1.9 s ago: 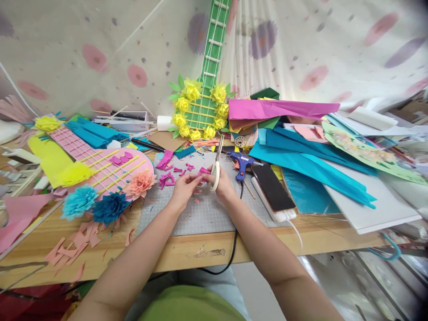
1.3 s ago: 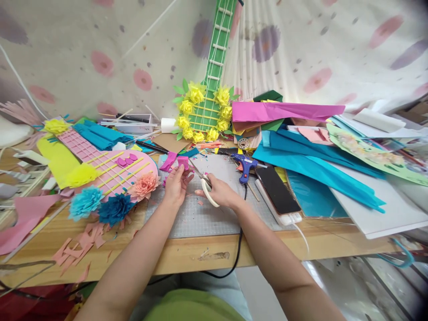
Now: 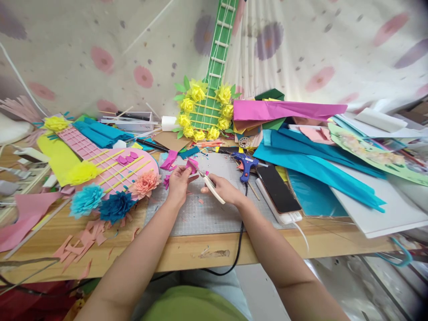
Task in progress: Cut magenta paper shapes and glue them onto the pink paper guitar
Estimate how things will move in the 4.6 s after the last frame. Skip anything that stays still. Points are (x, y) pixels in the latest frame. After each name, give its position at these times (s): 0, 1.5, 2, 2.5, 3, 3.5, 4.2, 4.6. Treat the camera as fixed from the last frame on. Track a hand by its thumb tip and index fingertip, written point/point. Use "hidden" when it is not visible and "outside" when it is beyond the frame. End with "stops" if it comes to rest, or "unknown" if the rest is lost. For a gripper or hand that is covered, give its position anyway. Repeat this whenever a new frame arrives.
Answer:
white-handled scissors: (207, 181) (216, 184) (222, 170) (209, 179) (222, 165) (216, 170) stops
small folded magenta paper: (193, 165) (193, 172) (190, 174) (200, 177) (203, 174) stops
left hand: (192, 167)/(188, 170) (196, 175)/(190, 177) (196, 175)/(194, 174) (200, 180)/(201, 178) (195, 171)/(198, 173) (205, 173)/(202, 174) stops
right hand: (201, 190)/(206, 187) (212, 192)/(218, 192) (216, 174)/(220, 180) (203, 179)/(203, 183) (207, 172)/(214, 172) (206, 174)/(212, 172) stops

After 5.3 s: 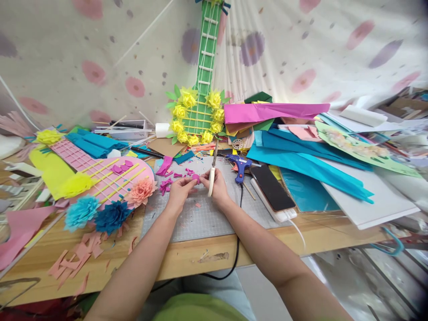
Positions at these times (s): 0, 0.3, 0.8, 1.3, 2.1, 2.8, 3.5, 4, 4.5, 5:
white-handled scissors: (213, 169) (212, 169) (196, 183) (192, 184) (192, 183) (200, 179) (198, 185) (198, 185) (201, 185) (208, 186)
small folded magenta paper: (196, 177) (195, 178) (179, 170) (179, 171) (180, 171) (180, 171) (183, 173) (184, 173) (185, 173) (189, 176)
left hand: (199, 179)/(196, 181) (200, 180)/(196, 181) (180, 171)/(180, 170) (181, 172)/(185, 172) (183, 171)/(187, 169) (182, 172)/(182, 172) (186, 173)/(184, 174) (186, 174)/(184, 175) (188, 174)/(185, 177) (192, 176)/(189, 178)
right hand: (200, 178)/(208, 175) (198, 179)/(207, 175) (191, 193)/(199, 185) (185, 195)/(195, 186) (187, 192)/(196, 185) (194, 185)/(200, 185) (192, 194)/(198, 188) (193, 193)/(198, 190) (196, 195)/(200, 191) (205, 194)/(210, 192)

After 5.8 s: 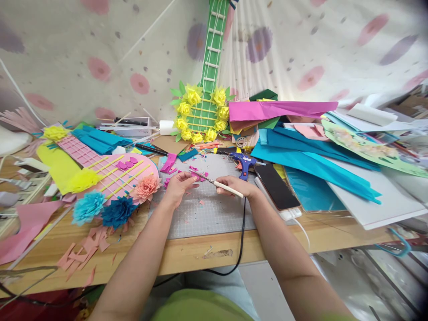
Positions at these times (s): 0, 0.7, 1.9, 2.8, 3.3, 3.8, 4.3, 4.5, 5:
white-handled scissors: (217, 184) (222, 177) (215, 186) (215, 171) (216, 169) (208, 182) stops
right hand: (215, 192)/(220, 192) (218, 185)/(224, 185) (212, 196)/(220, 190) (200, 181)/(207, 177) (201, 181)/(208, 177) (206, 191)/(212, 184) stops

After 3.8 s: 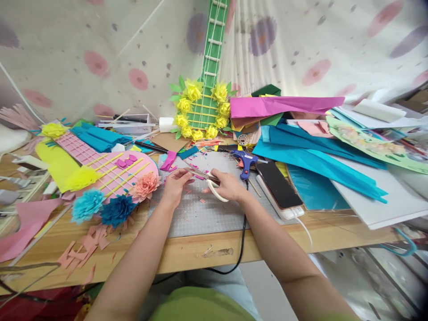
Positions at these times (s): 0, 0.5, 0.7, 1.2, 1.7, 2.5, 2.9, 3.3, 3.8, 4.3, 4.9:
white-handled scissors: (208, 180) (209, 181) (209, 181) (210, 181) (212, 182) (213, 179) (210, 176) (210, 175) (223, 165) (221, 167) (217, 168)
left hand: (193, 173)/(191, 172) (194, 175)/(191, 175) (195, 176)/(192, 174) (195, 177)/(193, 175) (195, 179)/(194, 176) (195, 178)/(193, 177) (200, 182)/(200, 180) (201, 184)/(202, 182) (205, 177)/(204, 171) (202, 173)/(201, 172) (205, 178)/(205, 175)
right hand: (206, 189)/(212, 182) (207, 189)/(213, 183) (207, 187)/(215, 184) (208, 190)/(215, 183) (210, 190)/(218, 185) (209, 186)/(220, 184) (203, 179)/(202, 182) (204, 182)/(203, 180) (207, 173)/(213, 170) (203, 177)/(212, 171) (204, 178)/(211, 172)

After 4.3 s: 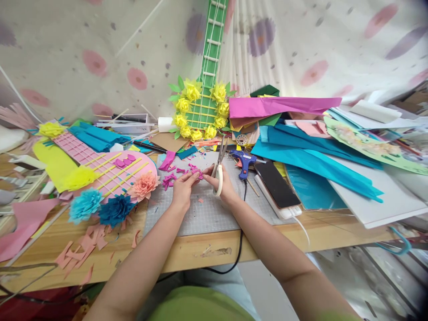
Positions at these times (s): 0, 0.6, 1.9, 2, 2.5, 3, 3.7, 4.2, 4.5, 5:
white-handled scissors: (219, 167) (216, 168) (202, 180) (202, 180) (202, 179) (202, 179) (208, 179) stops
small folded magenta paper: (200, 175) (200, 174) (190, 170) (190, 170) (191, 170) (191, 170) (196, 174) stops
left hand: (201, 173)/(200, 172) (203, 178)/(204, 175) (189, 169)/(188, 168) (189, 170)/(188, 168) (188, 170)/(187, 169) (188, 170)/(187, 168) (190, 171)/(187, 171) stops
right hand: (202, 177)/(210, 171) (203, 178)/(210, 172) (196, 191)/(205, 183) (196, 191)/(205, 182) (194, 191)/(204, 182) (196, 190)/(206, 183) (203, 187)/(214, 186) (202, 190)/(209, 182) stops

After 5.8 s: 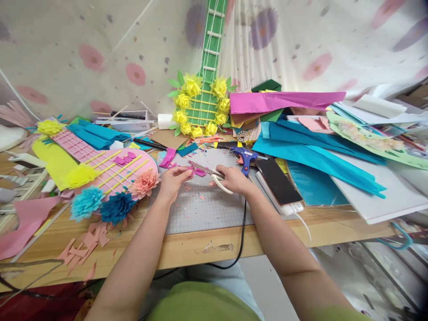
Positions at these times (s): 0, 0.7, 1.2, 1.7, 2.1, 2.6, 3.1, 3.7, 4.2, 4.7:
white-handled scissors: (213, 174) (211, 178) (210, 177) (209, 178) (210, 177) (211, 171) (207, 173) (203, 177) stops
small folded magenta paper: (199, 172) (193, 172) (194, 171) (194, 171) (196, 171) (199, 173) (192, 169) (189, 170) stops
right hand: (210, 183)/(218, 179) (206, 189)/(214, 180) (205, 189)/(213, 180) (204, 188)/(211, 180) (205, 187)/(214, 182) (205, 172)/(204, 180) (201, 181)/(210, 178) (198, 186)/(206, 180) stops

